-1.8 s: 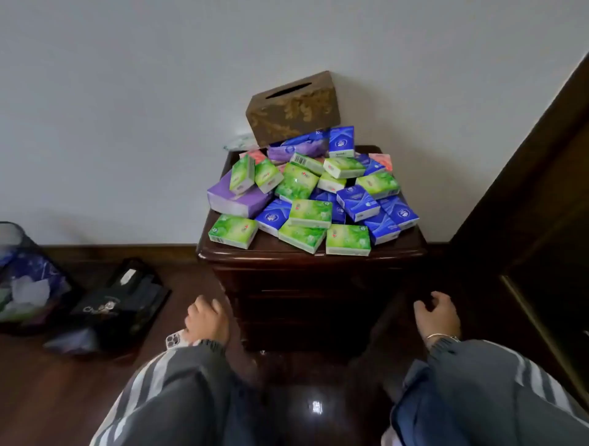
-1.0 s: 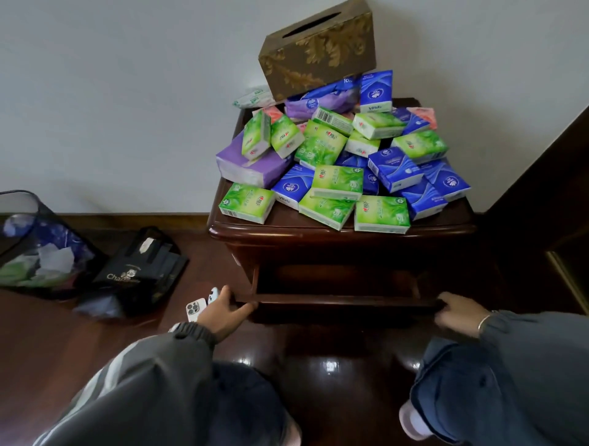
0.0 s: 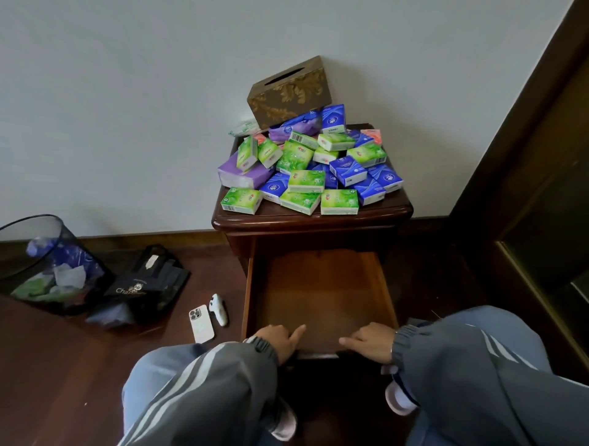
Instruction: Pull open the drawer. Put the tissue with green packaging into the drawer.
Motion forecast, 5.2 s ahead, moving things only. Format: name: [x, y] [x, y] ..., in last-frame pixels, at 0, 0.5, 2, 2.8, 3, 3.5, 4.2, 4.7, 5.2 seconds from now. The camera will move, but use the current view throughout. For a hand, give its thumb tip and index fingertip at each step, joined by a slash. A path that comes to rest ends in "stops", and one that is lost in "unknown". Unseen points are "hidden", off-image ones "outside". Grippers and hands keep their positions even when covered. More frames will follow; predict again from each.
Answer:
green tissue pack: [241, 200] [241, 200] [281, 220] [283, 251] [255, 249] [250, 243] [242, 257] [256, 321] [286, 334]
green tissue pack: [340, 201] [340, 201] [310, 205] [281, 225] [252, 225] [244, 224] [238, 237] [259, 310] [287, 329]
green tissue pack: [306, 181] [306, 181] [306, 181] [306, 181] [305, 182] [305, 181] [292, 197] [311, 275] [322, 329]
green tissue pack: [300, 201] [300, 201] [300, 201] [300, 201] [300, 201] [300, 201] [297, 207] [312, 283] [323, 337]
left hand: [296, 330]/[293, 331] [261, 255]/[258, 273] [280, 216]/[273, 213] [281, 217]/[293, 225] [250, 219]/[263, 220] [242, 220]/[254, 219] [236, 232]/[248, 232] [260, 304]/[260, 301] [283, 325]/[276, 314]
right hand: [336, 336]/[360, 359] [349, 264]/[348, 268] [301, 210]/[319, 201] [311, 210]/[306, 211] [305, 179]/[313, 160] [299, 196]/[304, 166] [289, 206]/[302, 172] [304, 284]/[307, 275] [317, 335]/[331, 325]

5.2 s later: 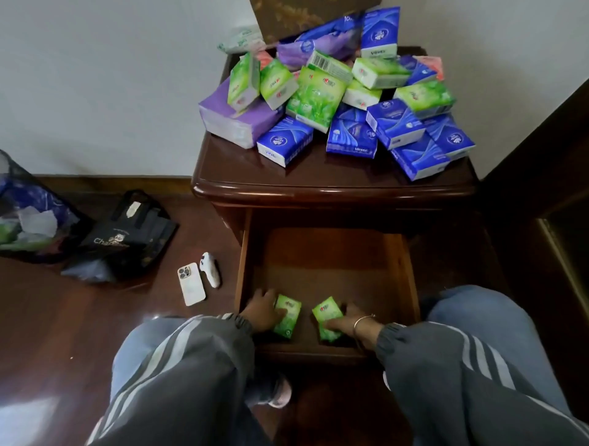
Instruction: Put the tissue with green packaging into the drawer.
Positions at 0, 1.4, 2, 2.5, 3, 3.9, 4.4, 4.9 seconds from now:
green tissue pack: [285, 320] [258, 321] stops
green tissue pack: [287, 315] [257, 318] stops
green tissue pack: [328, 315] [283, 319] stops
green tissue pack: [329, 326] [283, 322] stops
pair of green tissue packs: [260, 84] [260, 84] [260, 84] [260, 84] [270, 75] [264, 91] [272, 116] [271, 118]
green tissue pack: [425, 98] [425, 98] [425, 98] [425, 98] [425, 98] [422, 99] [429, 100] [378, 64]
left hand: [282, 311]/[275, 294] [240, 278]/[241, 284] [285, 154]/[288, 146] [280, 61]/[244, 33] [299, 81]/[271, 64] [258, 79]/[246, 50] [263, 102]/[249, 80] [261, 109]/[250, 83]
right hand: [323, 326]/[338, 311] [286, 294]/[295, 303] [444, 153]/[440, 137] [390, 139]/[406, 104] [393, 138]/[409, 102] [437, 102]/[441, 86] [413, 99]/[433, 95] [370, 59]/[383, 63]

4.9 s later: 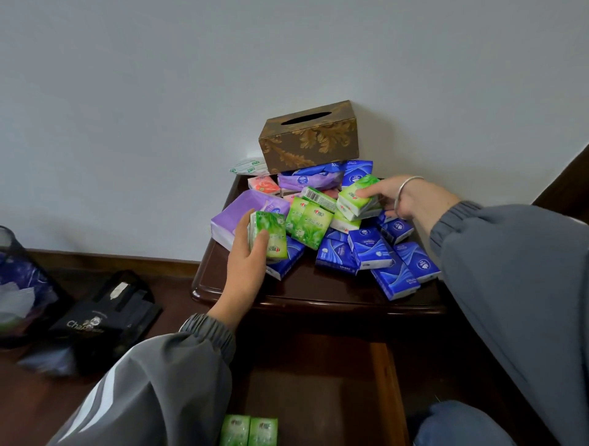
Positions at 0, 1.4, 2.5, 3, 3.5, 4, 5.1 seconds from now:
pair of green tissue packs: [269, 235] [215, 385] [222, 376] [222, 375] [225, 376] [254, 379] [322, 435]
green tissue pack: [358, 195] [299, 431] [326, 429] [299, 441] outside stops
green tissue pack: [362, 209] outside [329, 436] outside outside stops
left hand: [262, 230]/[254, 209] [207, 380]/[223, 378] [214, 367]/[226, 365] [214, 366]/[226, 363] [217, 366]/[229, 363] [245, 372]/[258, 359] [235, 409]/[221, 400]
right hand: [350, 197]/[361, 197] [294, 445]/[303, 406] [331, 429]/[320, 404] [289, 443]/[310, 430] [284, 437]/[293, 418] [257, 380]/[263, 385] [319, 434]/[327, 402]

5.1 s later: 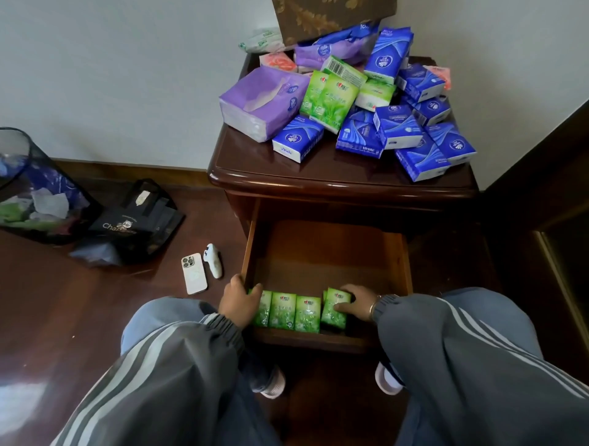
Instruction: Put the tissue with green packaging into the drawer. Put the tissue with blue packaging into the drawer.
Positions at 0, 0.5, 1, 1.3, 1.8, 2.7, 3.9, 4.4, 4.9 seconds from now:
blue tissue pack: [398, 126] [398, 126] [398, 126] [398, 126] [414, 115] [418, 149] [338, 155] stops
blue tissue pack: [422, 160] [422, 160] [422, 160] [422, 160] [422, 160] [427, 158] [336, 168] stops
blue tissue pack: hidden hidden hidden hidden hidden [407, 123] [405, 111] [478, 100] [441, 136]
left hand: [259, 283]/[246, 278] [257, 279]/[247, 280] [296, 161]/[298, 156] [391, 117]/[371, 99] [421, 136]/[402, 83] [450, 157]/[392, 154] [355, 162]/[351, 153] [354, 160]/[347, 150] [355, 160]/[344, 153]
right hand: [333, 306]/[340, 284] [330, 301]/[337, 279] [448, 145]/[461, 119] [418, 157]/[437, 132] [423, 157]/[437, 138] [466, 159]/[462, 136] [392, 122]/[425, 109] [493, 104]/[493, 85] [442, 126]/[462, 136]

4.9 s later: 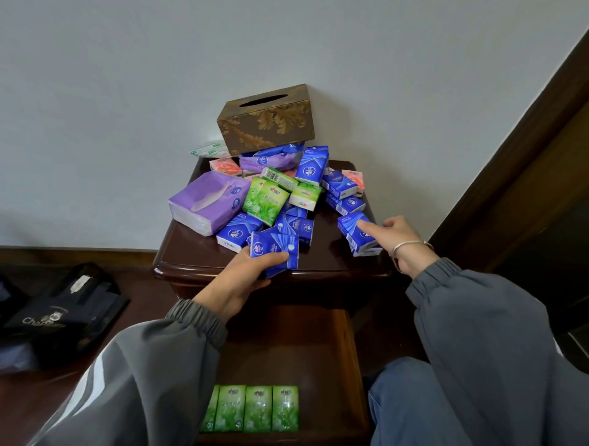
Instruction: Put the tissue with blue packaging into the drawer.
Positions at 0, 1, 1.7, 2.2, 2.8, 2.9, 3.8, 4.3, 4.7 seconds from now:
blue tissue pack: [275, 247] [147, 336] [147, 338] [149, 337] [182, 344] [191, 350] [223, 356] [252, 365] [243, 367]
blue tissue pack: [272, 261] [154, 351] [153, 349] [154, 349] [184, 357] [185, 377] [218, 362] [250, 370] [243, 372]
blue tissue pack: [357, 229] [281, 373] [228, 346] [218, 363] [212, 367] stops
blue tissue pack: [364, 244] [275, 389] [224, 353] [216, 368] [212, 371] stops
left hand: [288, 253]/[281, 245] [162, 340]/[166, 332] [155, 334]/[152, 328] [157, 332]/[154, 326] [189, 346]/[194, 345] [195, 352]/[206, 352] [214, 350]/[223, 347] [196, 354]/[198, 358] [196, 354]/[198, 355]
right hand: [357, 221]/[375, 227] [274, 386]/[269, 374] [233, 349]/[229, 330] [215, 333]/[228, 328] [197, 342]/[194, 340] [199, 356]/[199, 349] [213, 369]/[211, 359] [240, 369]/[258, 354] [241, 346]/[254, 342]

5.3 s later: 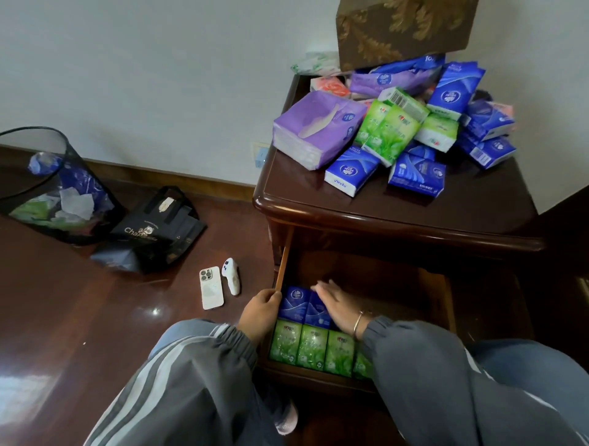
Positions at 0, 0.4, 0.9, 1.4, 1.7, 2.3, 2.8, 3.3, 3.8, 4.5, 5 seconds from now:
pair of green tissue packs: [387, 131] [387, 131] [387, 131] [397, 135] [410, 135] [321, 106] [314, 116] [309, 118] stops
green tissue pack: [404, 103] [404, 103] [404, 103] [404, 103] [404, 103] [404, 103] [384, 107] [503, 86] [503, 200] stops
green tissue pack: [436, 132] [436, 132] [436, 132] [436, 132] [436, 132] [436, 132] [436, 132] [436, 132] [436, 132] [507, 137] [497, 190]
left hand: [277, 292]/[279, 294] [283, 249]/[291, 243] [399, 122]/[367, 103] [410, 129]/[377, 92] [423, 151]/[396, 106] [339, 101]/[311, 85] [330, 114]/[305, 100] [327, 116]/[299, 101] stops
right hand: [316, 285]/[312, 284] [454, 246]/[448, 229] [462, 201]/[473, 179] [463, 202]/[475, 181] [463, 202]/[475, 180] [468, 197]/[479, 179] [362, 116]/[390, 92] [497, 103]/[498, 63] [489, 147]/[496, 129] [504, 148]/[514, 112] [547, 185]/[469, 167]

